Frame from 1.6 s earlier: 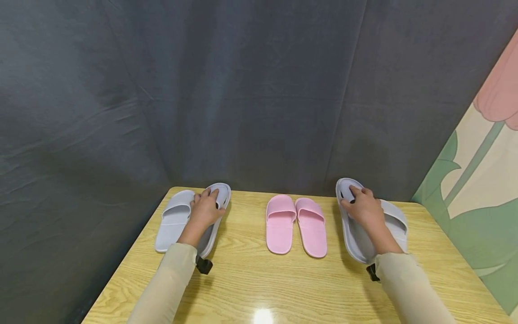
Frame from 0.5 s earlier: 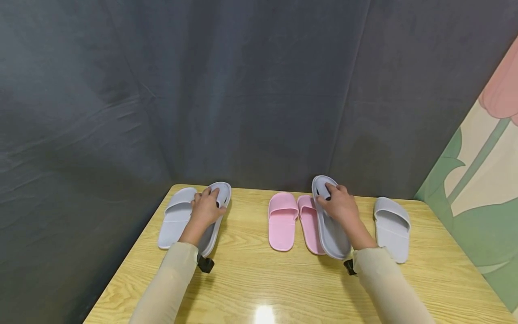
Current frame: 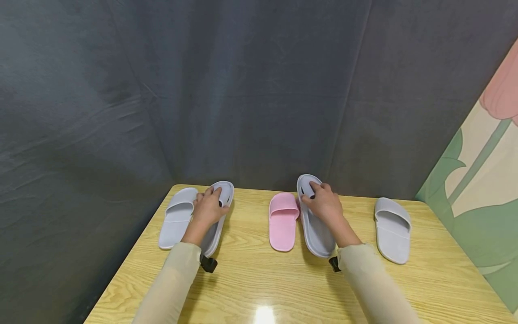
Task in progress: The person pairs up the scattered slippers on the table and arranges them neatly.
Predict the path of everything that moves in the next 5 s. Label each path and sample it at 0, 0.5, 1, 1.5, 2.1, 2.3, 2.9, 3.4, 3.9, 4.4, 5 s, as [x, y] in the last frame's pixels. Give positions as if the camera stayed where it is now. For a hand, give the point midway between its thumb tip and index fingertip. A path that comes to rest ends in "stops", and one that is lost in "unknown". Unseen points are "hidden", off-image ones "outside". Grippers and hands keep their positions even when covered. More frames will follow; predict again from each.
blue-gray slipper: [215, 219] [219, 219] [222, 219] [226, 219] stops
blue-gray slipper: [316, 216] [304, 217] [294, 217] [286, 217] [277, 217] [274, 217] [263, 217] [259, 218] [255, 219] [252, 219] [251, 221]
left hand: [229, 196] [233, 197] [236, 197] [241, 196] [242, 195] [242, 195] [240, 195] stops
right hand: [313, 189] [301, 189] [290, 189] [283, 189] [272, 191] [269, 191] [260, 191] [256, 192] [253, 192] stops

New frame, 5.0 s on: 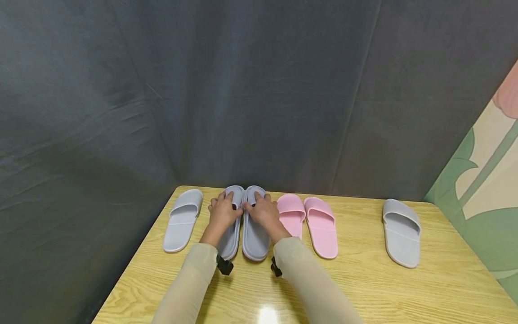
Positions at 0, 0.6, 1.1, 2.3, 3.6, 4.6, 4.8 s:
left hand: [243, 200] [243, 201] [241, 201] [240, 199] [240, 198] [232, 198] [229, 199]

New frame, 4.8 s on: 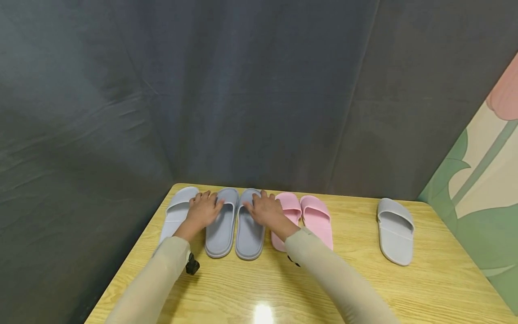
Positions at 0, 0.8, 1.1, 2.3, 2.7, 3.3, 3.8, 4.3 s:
left hand: [225, 197] [214, 196] [211, 196] [208, 197] unknown
right hand: [255, 199] [261, 198] [265, 198] [280, 196] [283, 196] [287, 197] [291, 197] [299, 197]

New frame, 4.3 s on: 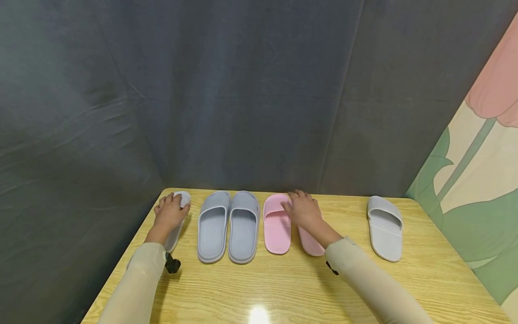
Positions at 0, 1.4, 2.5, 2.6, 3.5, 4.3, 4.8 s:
right hand: [291, 198] [310, 199] [320, 198] [320, 199] [332, 199] [342, 201] [348, 202]

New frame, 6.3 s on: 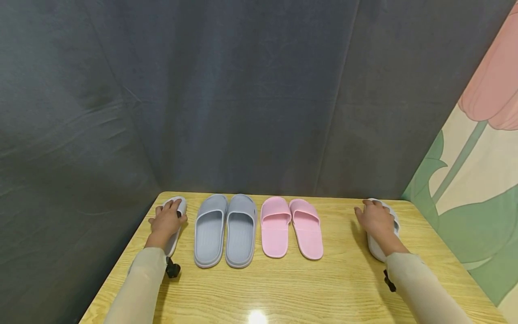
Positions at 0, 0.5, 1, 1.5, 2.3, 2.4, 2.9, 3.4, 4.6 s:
right hand: [367, 206] [374, 205] [380, 206] [381, 205] [377, 205] [377, 206] [376, 206] [378, 203] [374, 197]

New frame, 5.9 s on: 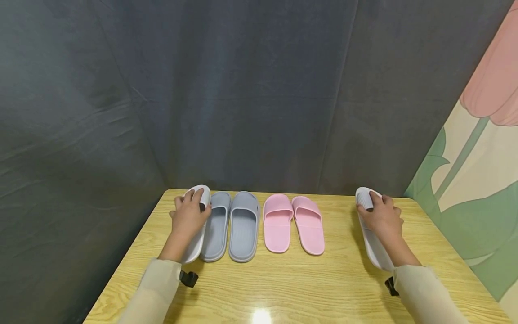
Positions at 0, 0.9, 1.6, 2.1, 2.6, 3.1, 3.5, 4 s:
light gray slipper: [192, 224] [207, 224] [216, 224] [224, 225] [231, 225] [238, 224] [245, 224] [254, 225]
light gray slipper: [376, 229] [371, 232] [369, 232] [367, 232] [363, 232] stops
left hand: [212, 197] [226, 196] [235, 197] [245, 197] [251, 197] [258, 196] [265, 197] [274, 198]
right hand: [371, 198] [365, 201] [363, 201] [361, 201] [357, 202] [356, 202] unknown

